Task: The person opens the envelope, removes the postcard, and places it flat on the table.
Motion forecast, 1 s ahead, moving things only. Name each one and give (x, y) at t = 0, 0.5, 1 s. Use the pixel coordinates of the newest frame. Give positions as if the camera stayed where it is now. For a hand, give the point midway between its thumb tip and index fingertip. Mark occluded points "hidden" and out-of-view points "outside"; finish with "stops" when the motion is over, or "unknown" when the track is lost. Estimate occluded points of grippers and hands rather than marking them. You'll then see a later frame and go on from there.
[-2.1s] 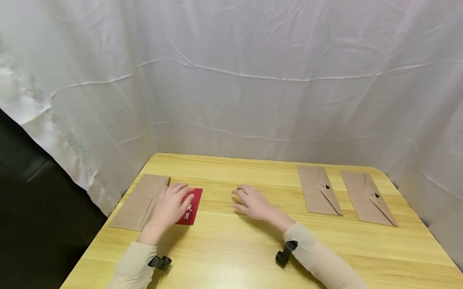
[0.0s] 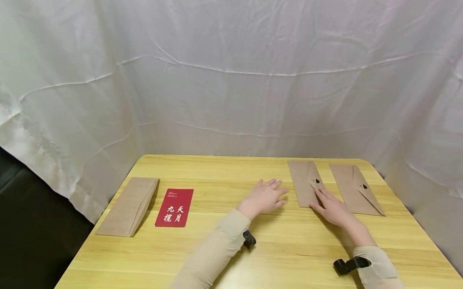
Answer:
brown paper envelope: (307, 183) (305, 184) (296, 186)
left hand: (289, 196) (300, 202) (292, 201)
right hand: (313, 196) (310, 199) (302, 202)

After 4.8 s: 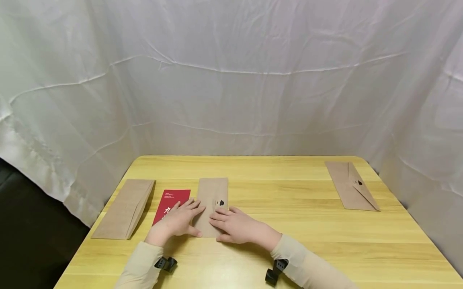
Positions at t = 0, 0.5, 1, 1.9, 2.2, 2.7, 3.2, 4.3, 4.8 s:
right hand: (215, 229) (223, 222) (235, 217) (233, 208) stops

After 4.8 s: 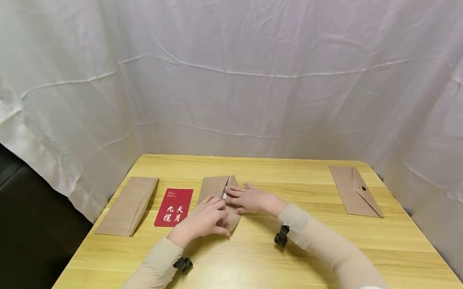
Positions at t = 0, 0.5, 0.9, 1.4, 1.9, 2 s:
white postcard with dark text: (225, 197) (227, 201) (228, 203) (232, 204) stops
right hand: (230, 205) (231, 205) (233, 205) (238, 204) (237, 198) (233, 196)

